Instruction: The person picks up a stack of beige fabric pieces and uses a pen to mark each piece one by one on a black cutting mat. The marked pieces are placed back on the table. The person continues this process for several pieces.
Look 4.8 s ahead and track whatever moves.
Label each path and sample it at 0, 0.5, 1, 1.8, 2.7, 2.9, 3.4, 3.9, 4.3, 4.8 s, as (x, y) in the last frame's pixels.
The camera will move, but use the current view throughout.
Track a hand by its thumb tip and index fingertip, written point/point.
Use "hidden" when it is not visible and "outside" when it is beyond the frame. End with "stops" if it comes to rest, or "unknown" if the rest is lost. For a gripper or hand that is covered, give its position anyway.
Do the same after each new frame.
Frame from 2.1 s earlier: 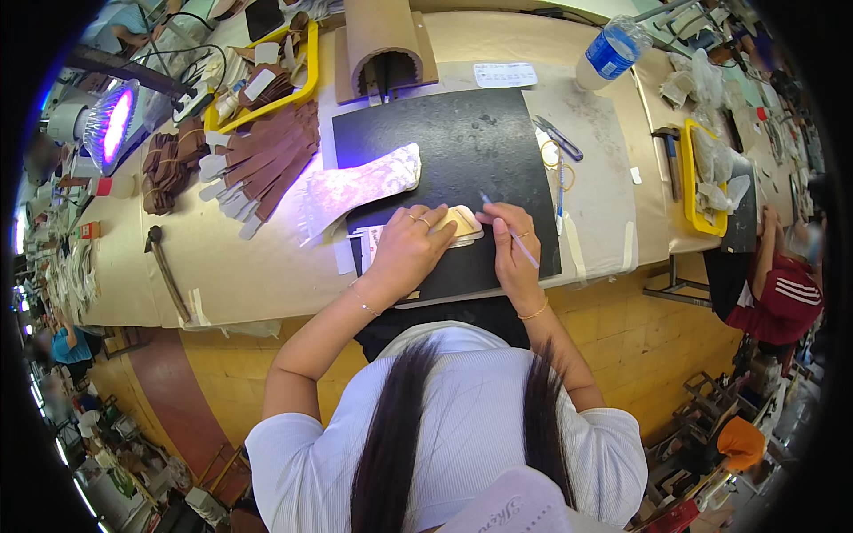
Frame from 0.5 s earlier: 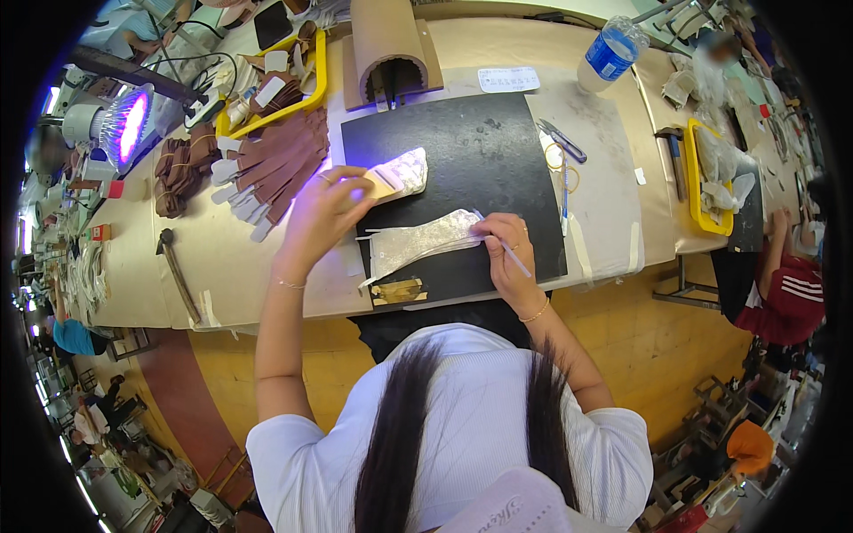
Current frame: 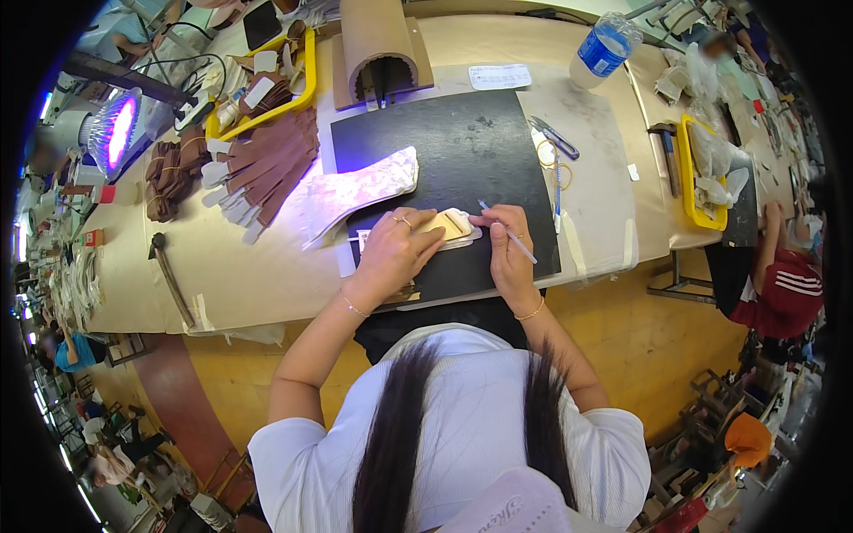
slim marking pen: (508, 232) (496, 240) (487, 244) (504, 237) (513, 237) (514, 237) (494, 240) (518, 248) (515, 242) (515, 241)
tan pattern template: (418, 233) (421, 234) (420, 233) (362, 207) (429, 235) (430, 236) (424, 235) (430, 236) (427, 233) (423, 239)
beige fabric piece: (426, 239) (424, 240) (421, 239) (360, 203) (356, 183) stops
left hand: (438, 244)/(439, 232) (443, 246)/(444, 232) (443, 244)/(446, 229) (377, 218)/(374, 201) (448, 246)/(450, 233) (450, 246)/(452, 233) (451, 246)/(453, 232) (453, 245)/(455, 233) (449, 242)/(449, 228) (442, 251)/(456, 235)
right hand: (493, 223)/(483, 214) (475, 229)/(470, 223) (462, 233)/(465, 229) (486, 228)/(479, 225) (498, 227)/(491, 216) (499, 227)/(491, 216) (477, 232)/(474, 228) (500, 237)/(493, 225) stops

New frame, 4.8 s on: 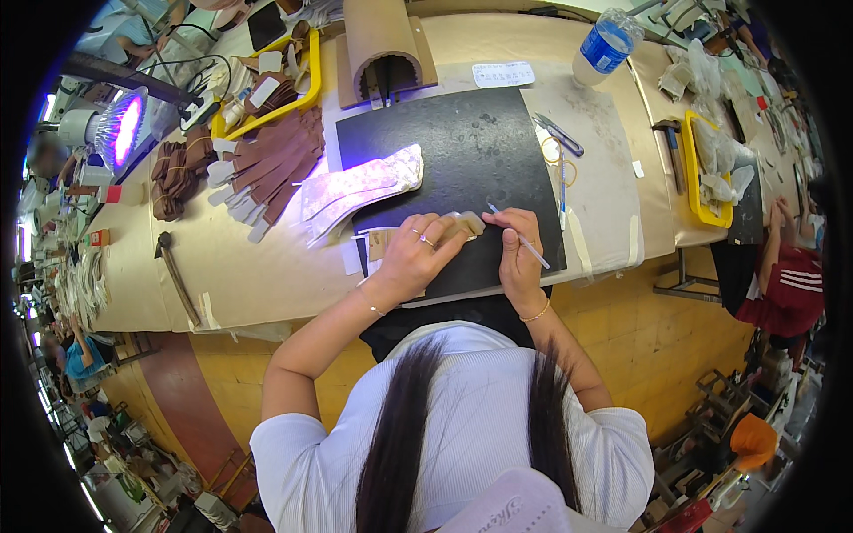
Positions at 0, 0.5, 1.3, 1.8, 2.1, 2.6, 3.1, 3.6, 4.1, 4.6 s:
slim marking pen: (520, 237) (509, 224) (509, 241) (505, 238) (507, 237) (492, 242) (506, 253) (490, 242) (500, 243) (507, 241)
tan pattern template: (428, 236) (426, 239) (351, 186) (422, 237) (425, 238) (422, 239) (425, 238) (418, 244) (348, 189) (424, 239)
beige fabric piece: (429, 236) (428, 229) (360, 183) (360, 185) (360, 185) (360, 185) (360, 185) (360, 185) hidden hidden
beige fabric piece: hidden hidden (419, 240) (425, 240) (426, 240) (424, 241) (428, 241) (420, 242) (356, 185) (360, 186)
left hand: (447, 248)/(462, 232) (448, 250)/(464, 233) (367, 197)/(365, 170) (439, 250)/(439, 238) (443, 248)/(442, 236) (445, 246)/(444, 234) (447, 248)/(445, 235) (430, 260)/(432, 234) (367, 201)/(363, 186) (446, 251)/(447, 238)
right hand: (504, 228)/(496, 216) (493, 220)/(481, 208) (489, 232)/(484, 221) (488, 230)/(481, 218) (490, 228)/(481, 218) (469, 235)/(467, 227) (483, 245)/(483, 243) (472, 234)/(470, 226) (480, 233)/(477, 222) (488, 231)/(483, 219)

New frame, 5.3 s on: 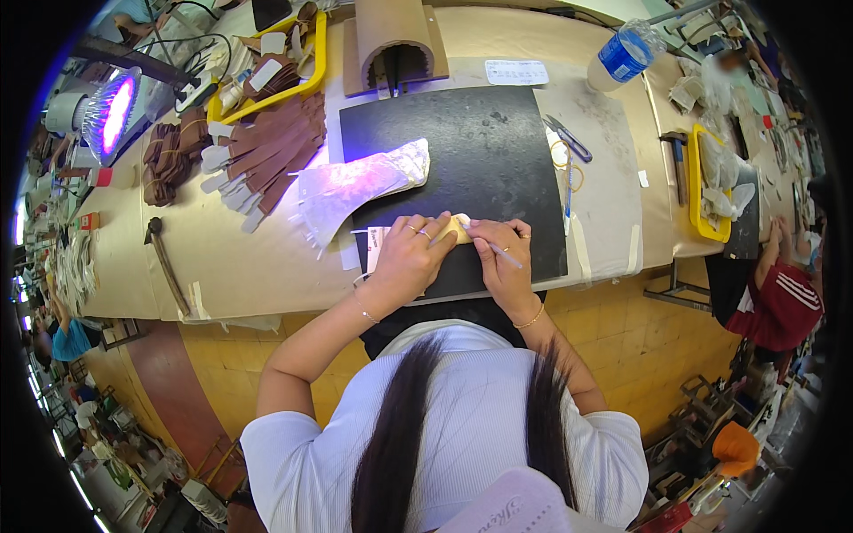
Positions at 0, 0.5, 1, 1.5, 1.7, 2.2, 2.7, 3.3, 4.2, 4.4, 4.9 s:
slim marking pen: (494, 248) (511, 257) (525, 239) (525, 237) (529, 235) (590, 210) hidden hidden hidden hidden hidden
tan pattern template: (424, 237) (427, 236) (424, 240) (375, 205) (353, 182) (478, 249) (474, 238) stops
stack of beige fabric pieces: (361, 179) (361, 179) (361, 179) (361, 179) (361, 179) (361, 179) (361, 179) (369, 173) (378, 190) (380, 196) (373, 179)
beige fabric piece: (425, 240) (427, 239) (425, 242) (373, 207) (356, 180) (360, 180) hidden hidden hidden hidden hidden
left hand: (445, 249)/(451, 234) (445, 250)/(450, 237) (442, 247)/(437, 213) (387, 208)/(380, 189) (361, 175)/(360, 160) (495, 237)/(500, 223) (405, 207)/(388, 141) (403, 189)/(393, 143) (408, 214)/(387, 170) (411, 217)/(392, 174) (394, 204)/(366, 171)
right hand: (473, 238)/(471, 231) (484, 245)/(486, 240) (507, 226)/(505, 217) (508, 225)/(503, 217) (511, 225)/(508, 213) (587, 204)/(591, 172) (569, 160)/(547, 125) (518, 172)/(502, 145) (483, 194)/(471, 180) (495, 193)/(483, 181) (730, 418)/(736, 414)

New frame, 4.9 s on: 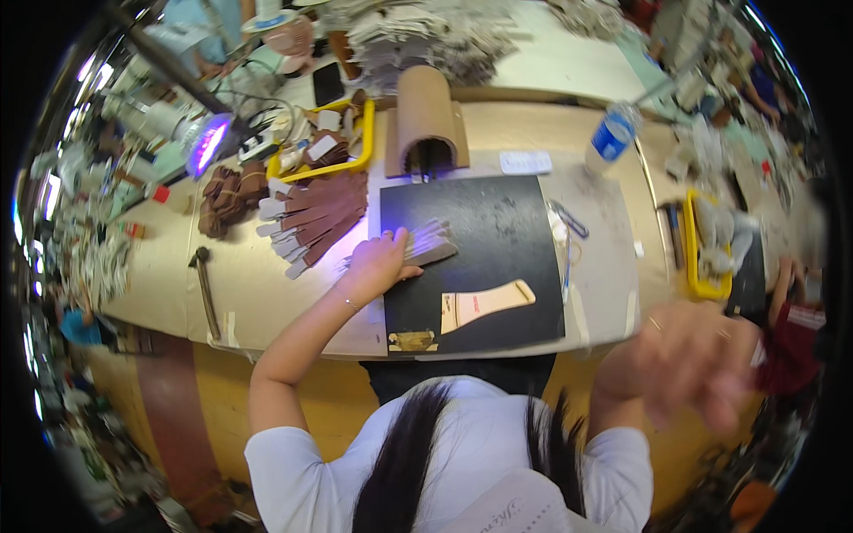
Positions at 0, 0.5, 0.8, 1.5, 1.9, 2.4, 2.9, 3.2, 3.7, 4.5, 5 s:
stack of beige fabric pieces: (403, 249) (399, 255) (403, 256) (398, 242) (424, 268) (475, 325) (453, 254) (416, 111) (383, 9) hidden hidden
yellow rubber band: (573, 251) (573, 251) (573, 251) (569, 243) (520, 238) (519, 295) (450, 253) hidden hidden hidden hidden
left hand: (418, 274)/(397, 243) (395, 276)/(383, 247) (396, 278)/(382, 252) (395, 265)/(378, 246) (384, 269)/(433, 250) (464, 322)/(466, 291) (442, 260)/(454, 241) (406, 98)/(406, 97) (384, 4)/(386, 18) (457, 323)/(461, 284) (454, 335)/(445, 292)
right hand: (688, 399)/(687, 388) outside (592, 472)/(551, 462) (572, 243)/(576, 243) (516, 245)/(528, 236) (496, 380)/(478, 319) (574, 226)/(561, 229) (498, 266)/(494, 266) (483, 280)/(482, 276) (629, 200)/(639, 191) (655, 157)/(681, 159)

